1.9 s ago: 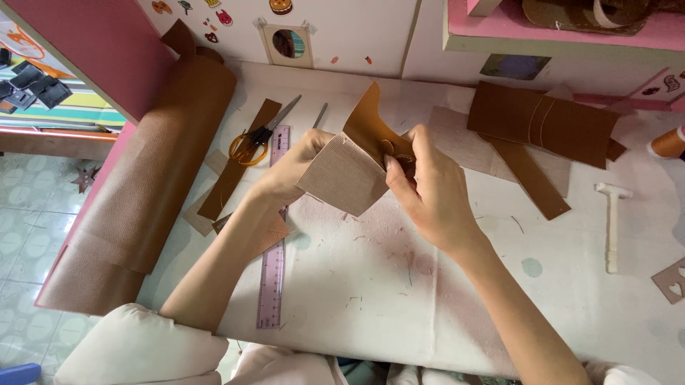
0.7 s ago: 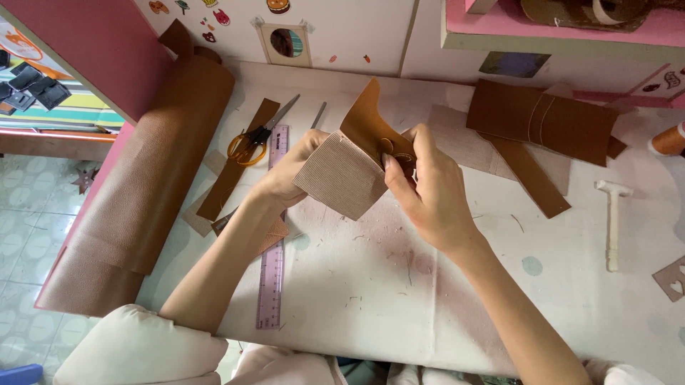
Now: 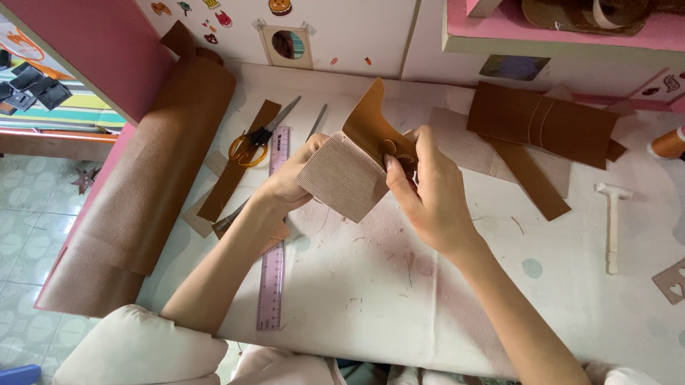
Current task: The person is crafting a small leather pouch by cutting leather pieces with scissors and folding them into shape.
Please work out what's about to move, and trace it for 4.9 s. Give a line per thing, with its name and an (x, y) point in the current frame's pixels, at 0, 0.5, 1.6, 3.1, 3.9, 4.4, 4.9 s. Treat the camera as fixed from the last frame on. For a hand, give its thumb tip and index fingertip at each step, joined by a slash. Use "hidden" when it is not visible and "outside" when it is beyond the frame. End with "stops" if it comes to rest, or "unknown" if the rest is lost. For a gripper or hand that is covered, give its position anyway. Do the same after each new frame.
left hand: (356, 163)/(339, 183) (358, 172)/(339, 188) (362, 174)/(342, 186) (376, 171)/(371, 174) (367, 168)/(370, 175) (366, 169)/(345, 184) (369, 167)/(354, 184)
right hand: (393, 160)/(400, 157) (387, 163)/(394, 161) (392, 158)/(396, 157) (394, 152)/(388, 155) stops

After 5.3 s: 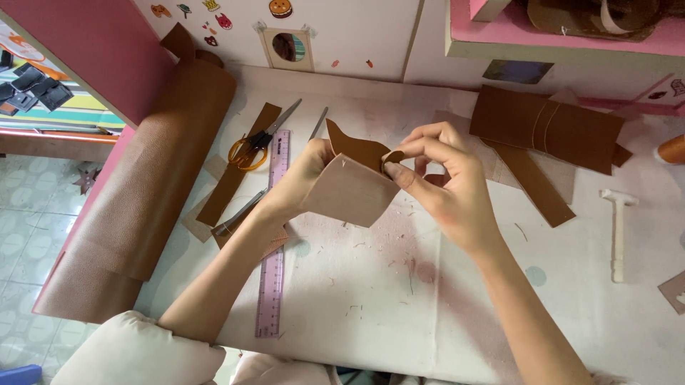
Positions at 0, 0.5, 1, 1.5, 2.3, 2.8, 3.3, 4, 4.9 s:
partly stitched brown leather pouch: (353, 174) (362, 164) (364, 168) (357, 166) (377, 143) (377, 146) (384, 141) (376, 140) (429, 114)
left hand: (366, 180)/(363, 193) (371, 173)/(366, 175) (368, 175)/(364, 178) (361, 160)/(369, 156) (370, 160)/(381, 173) (378, 170)/(381, 181) (379, 159)/(381, 159) (375, 156)/(381, 172) (340, 135)/(352, 135)
right hand: (388, 167)/(392, 160) (382, 176)/(384, 175) (380, 182)/(383, 184) (377, 174)/(384, 181) (378, 171)/(380, 172) (380, 173)/(385, 180) (382, 166)/(385, 179) (378, 168)/(380, 177) (423, 142)/(439, 155)

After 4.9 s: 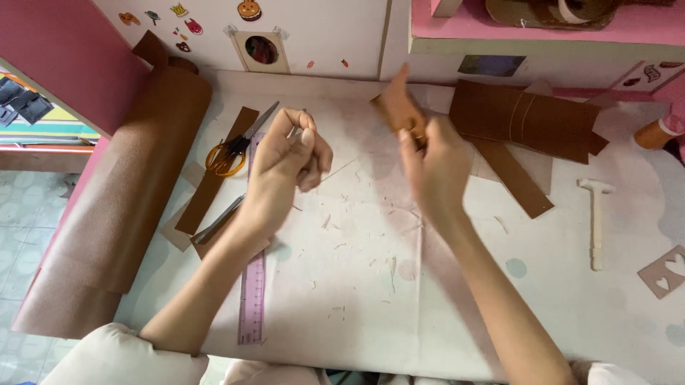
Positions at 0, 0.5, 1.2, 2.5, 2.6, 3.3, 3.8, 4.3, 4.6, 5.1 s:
partly stitched brown leather pouch: (400, 109) (530, 85) (358, 145) (352, 132) (348, 134) (343, 136) (342, 134) (348, 130) (353, 140) (405, 124)
left hand: (305, 134)/(317, 134) (239, 157)/(237, 172) (354, 162)/(351, 166) (357, 159)/(351, 162) (357, 155)/(352, 161) (353, 146)/(352, 152) (349, 140)/(350, 153) (355, 149)/(351, 157) (357, 157)/(350, 167) (339, 166)/(345, 161)
right hand: (396, 138)/(414, 150) (526, 101)/(538, 116) (375, 158)/(371, 164) (372, 155)/(395, 130) (367, 155)/(392, 129) (358, 163)/(379, 135) (360, 163)/(382, 136) (364, 160)/(385, 135) (376, 155)/(380, 136) (430, 136)/(436, 113)

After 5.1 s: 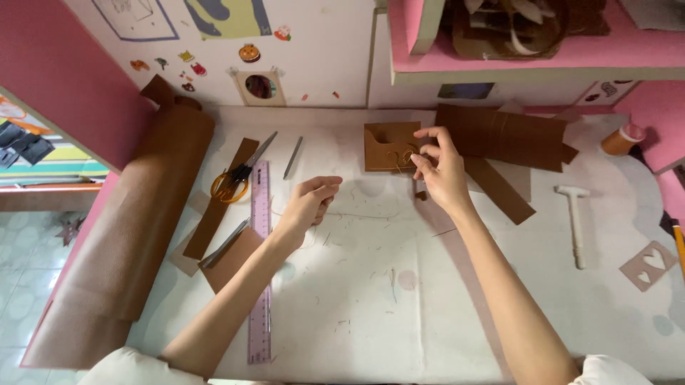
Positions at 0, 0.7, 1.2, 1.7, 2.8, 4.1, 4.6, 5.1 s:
partly stitched brown leather pouch: (392, 147) (351, 174) (352, 175) (349, 176) (337, 181) stops
left hand: (333, 187)/(339, 182) (342, 181)/(341, 184) (344, 185)/(340, 188) (343, 180)/(342, 188) (322, 179)/(325, 180) stops
right hand: (415, 155)/(418, 135) (376, 184)/(371, 168) (373, 187)/(375, 176) (370, 188)/(372, 176) (423, 207)/(451, 70) (463, 173)/(469, 141) (397, 166)/(400, 118) (378, 171)/(374, 163)

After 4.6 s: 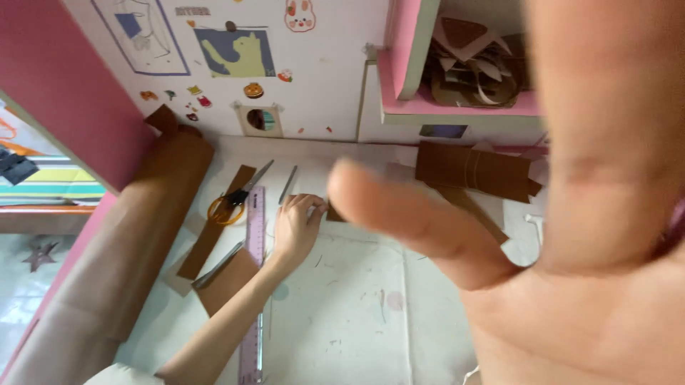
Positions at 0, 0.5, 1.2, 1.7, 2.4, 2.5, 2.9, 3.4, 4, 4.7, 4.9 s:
partly stitched brown leather pouch: (336, 212) (336, 212) (349, 212) (357, 209) (369, 208) (370, 208) (374, 209) (372, 214) (359, 196) (346, 238) (340, 238)
left hand: (321, 206)/(324, 209) (320, 206)/(326, 205) (321, 208)/(331, 199) (351, 211)/(351, 216) (345, 217)/(350, 204) (350, 223)/(354, 219) (349, 229)/(352, 227) (347, 230)/(351, 229) (329, 207)/(339, 217) (348, 226)/(353, 224) (355, 234)/(357, 231)
right hand: (396, 191)/(398, 153) (372, 199)/(368, 192) (360, 218)/(362, 219) (348, 225)/(355, 231) (367, 221)/(374, 208) (368, 220)/(376, 208) (367, 220)/(377, 205) (363, 220)/(368, 214) (365, 225)/(363, 220) (366, 229)/(360, 231) (364, 230)/(356, 231)

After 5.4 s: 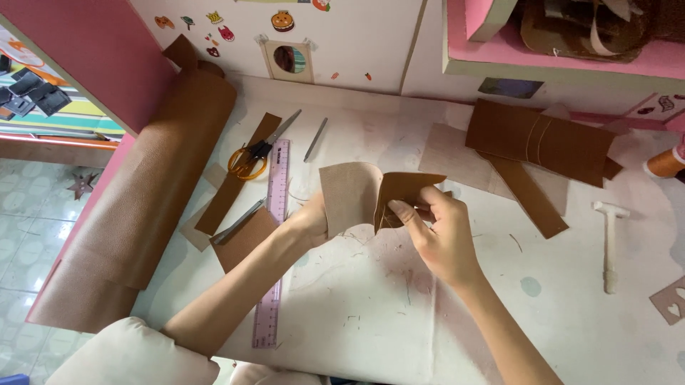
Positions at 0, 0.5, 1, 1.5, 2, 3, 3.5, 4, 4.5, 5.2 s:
partly stitched brown leather pouch: (378, 198) (378, 192) (402, 195) (410, 195) (407, 199) (458, 248) (458, 247) (435, 236) (406, 216) (395, 212)
left hand: (372, 189)/(383, 190) (346, 178)/(362, 180) (260, 97)/(269, 101) (248, 105)/(266, 100) (376, 196)/(388, 196) (413, 233)/(432, 229) (412, 234)/(434, 229) (411, 226)/(432, 217) (409, 221)/(411, 217) (398, 233)/(400, 220)
right hand: (398, 204)/(403, 206) (392, 201)/(395, 206) (411, 202)/(403, 183) (421, 208)/(409, 196) (422, 198)/(415, 194) (505, 255)/(459, 225) (494, 254)/(462, 226) (438, 215)/(434, 215) (437, 207)/(432, 181) (425, 206)/(440, 178)

